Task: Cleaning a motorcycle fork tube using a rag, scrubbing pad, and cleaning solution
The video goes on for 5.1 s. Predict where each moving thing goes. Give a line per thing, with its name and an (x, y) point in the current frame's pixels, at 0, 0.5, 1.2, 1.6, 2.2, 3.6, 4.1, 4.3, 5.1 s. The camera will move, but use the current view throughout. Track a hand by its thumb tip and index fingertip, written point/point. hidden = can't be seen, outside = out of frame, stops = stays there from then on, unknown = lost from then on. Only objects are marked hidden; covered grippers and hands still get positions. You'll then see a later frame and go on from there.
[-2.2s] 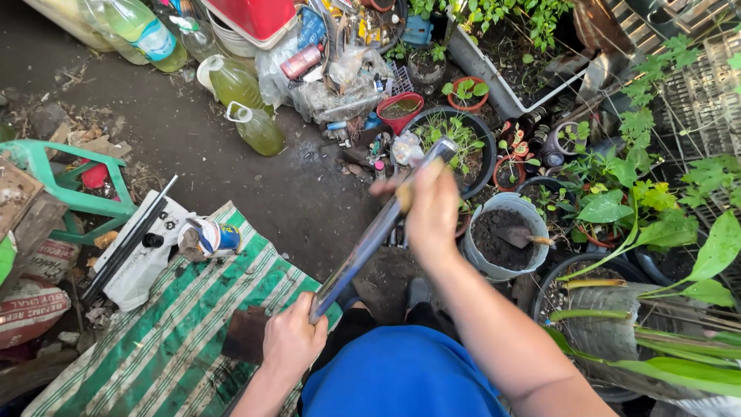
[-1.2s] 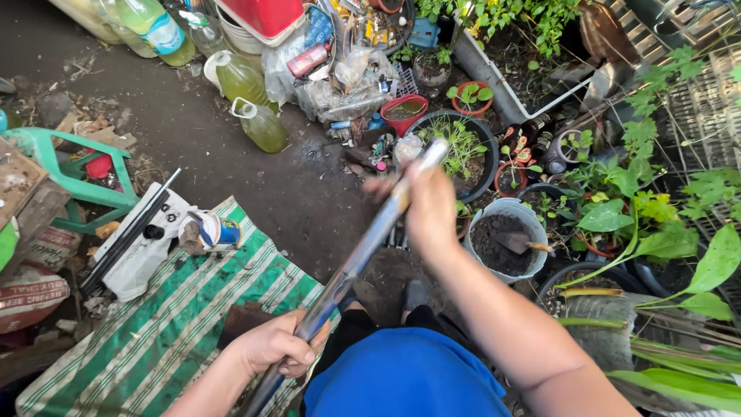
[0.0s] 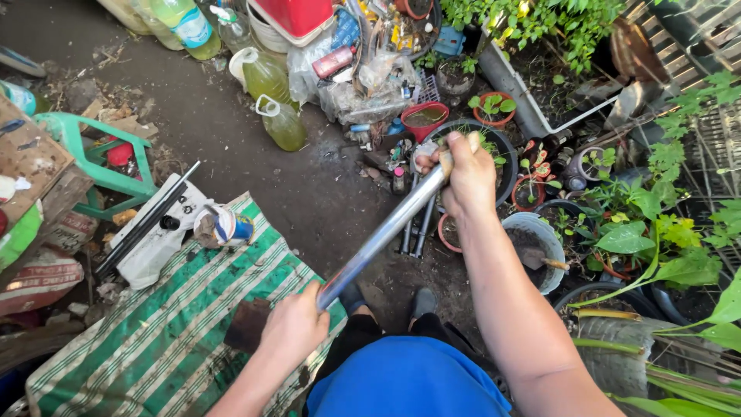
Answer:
chrome fork tube: (353, 269) (356, 273) (348, 282) (372, 288) (356, 271) (371, 238) (399, 200) (412, 197) (427, 165)
small folded scrubbing pad: (447, 162) (445, 168) (454, 203) (472, 175) (437, 156) (429, 163) (368, 230) (450, 158) (532, 91)
left hand: (323, 315)/(320, 303) (324, 320)/(323, 306) (315, 317)/(310, 301) (328, 372)/(324, 358) (336, 315)/(329, 292) (325, 323)/(309, 312) (315, 311)/(303, 310) (333, 321)/(319, 318) (299, 262)/(291, 257)
right hand: (449, 130)/(449, 142) (449, 146)/(445, 153) (440, 164)/(434, 180) (465, 175)/(457, 182) (428, 140)/(428, 152) (425, 124)/(430, 133) (378, 187)/(379, 211) (452, 126)/(445, 144) (537, 52)/(527, 71)

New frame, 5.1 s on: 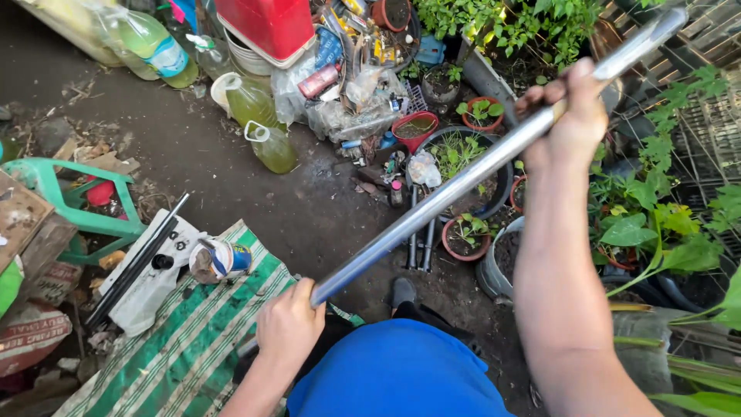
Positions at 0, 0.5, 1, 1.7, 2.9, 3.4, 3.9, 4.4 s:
chrome fork tube: (452, 192) (419, 161) (418, 157) (431, 168) (423, 159) (472, 96) (480, 76) (434, 120)
small folded scrubbing pad: (559, 110) (473, 111) (459, 112) (479, 132) (422, 145) hidden hidden hidden
left hand: (320, 302)/(312, 299) (306, 267)/(302, 255) (312, 250)/(307, 243) (331, 263)/(318, 253) (366, 278)/(355, 276) (345, 259)/(335, 257) (334, 260)/(326, 252) (334, 289)/(319, 291)
right hand: (562, 71)/(552, 90) (469, 76)/(461, 104) (453, 76)/(442, 108) (490, 74)/(496, 93) (399, 101)/(408, 116) (396, 135)/(400, 147) (352, 177)/(352, 182) (453, 35)/(458, 43)

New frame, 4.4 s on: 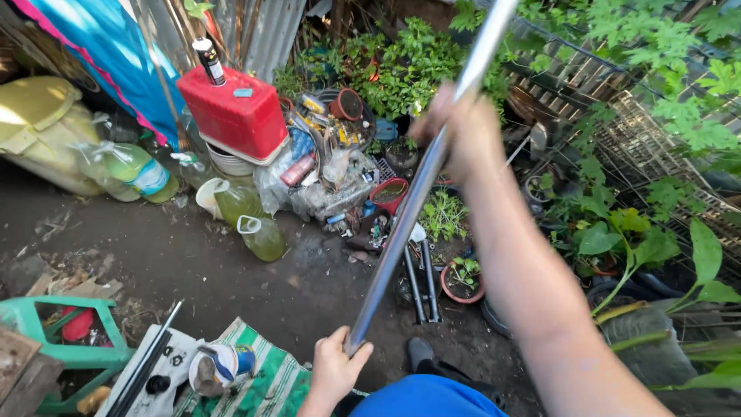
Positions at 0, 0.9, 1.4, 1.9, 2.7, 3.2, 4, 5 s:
chrome fork tube: (431, 166) (378, 169) (399, 152) (383, 137) (360, 157) (332, 211) (294, 216) (294, 252)
small folded scrubbing pad: hidden (365, 268) (369, 224) (354, 260) (352, 129) (351, 42) (288, 196) (317, 242)
left hand: (369, 341)/(355, 347) (357, 356)/(364, 349) (368, 324)/(343, 338) (368, 328)/(354, 337) (361, 370)/(346, 370) outside (274, 352)/(260, 360) (245, 271)/(240, 283)
right hand: (436, 102)/(440, 107) (344, 241)/(356, 245) (358, 189)/(363, 194) (334, 239)/(342, 251) (326, 187)/(333, 202) (337, 8)/(342, 23) (284, 177)/(290, 190) (328, 228)/(317, 237)

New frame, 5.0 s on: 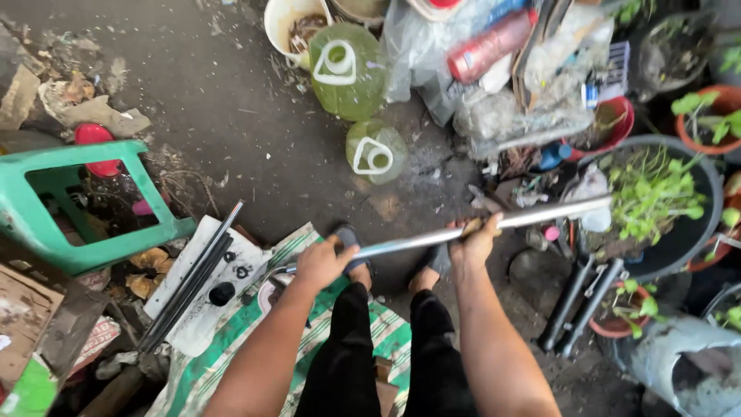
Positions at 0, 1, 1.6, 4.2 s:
chrome fork tube: (434, 237) (507, 38) hidden outside
small folded scrubbing pad: (471, 227) (419, 163) outside outside
left hand: (356, 249)/(341, 249) (248, 386)/(242, 384) outside outside
right hand: (499, 212)/(475, 219) outside/(433, 80) unknown

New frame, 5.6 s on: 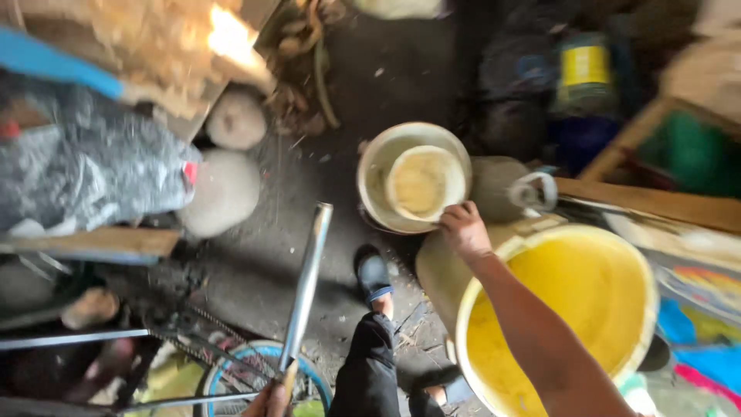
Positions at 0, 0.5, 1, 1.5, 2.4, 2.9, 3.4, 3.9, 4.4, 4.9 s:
chrome fork tube: hidden (390, 353) outside outside outside outside outside outside outside outside
small folded scrubbing pad: hidden (379, 371) outside outside outside outside outside outside outside outside
translucent plastic water dipper: (425, 183) outside outside outside outside outside outside outside outside outside
right hand: (443, 224)/(439, 224) outside outside outside outside outside outside outside outside outside

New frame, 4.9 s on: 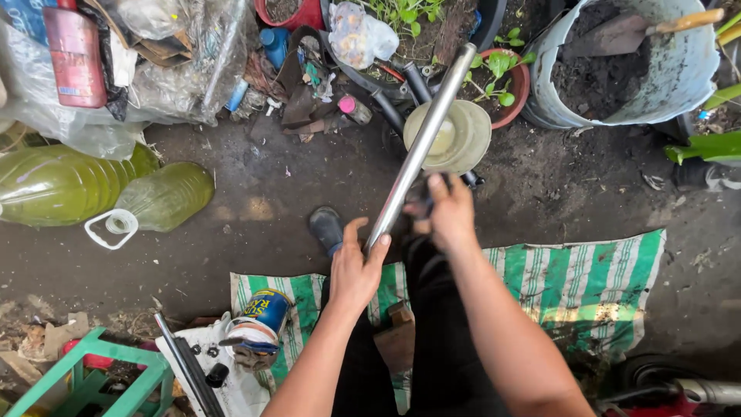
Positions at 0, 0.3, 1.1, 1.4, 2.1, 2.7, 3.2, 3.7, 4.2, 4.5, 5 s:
chrome fork tube: (382, 229) (369, 238) (367, 236) (375, 227) (396, 212) (398, 224) (386, 230) (395, 247) (392, 251) (390, 251) (429, 177)
small folded scrubbing pad: (421, 206) (428, 143) (440, 139) (439, 136) (397, 176) (416, 92) (414, 102) (426, 57) (436, 130) (432, 146) (480, 124)
left hand: (387, 237)/(369, 218) (373, 252)/(357, 239) (384, 252)/(369, 241) (389, 233)/(375, 224) (405, 227)/(388, 210) (403, 246)/(403, 244) (393, 255)/(369, 234) (401, 272)/(389, 252) (397, 287)/(388, 271) (387, 282)/(390, 277) (434, 134)/(443, 138)
right hand: (430, 175)/(426, 173) (425, 136)/(434, 137) (436, 139)/(452, 127) (428, 136)/(439, 127) (404, 146)/(395, 150) (420, 40)/(414, 71) (435, 67)/(416, 69) (443, 10)/(436, 28) (432, 136)/(443, 142) (425, 131)/(423, 138) (475, 115)/(472, 119)

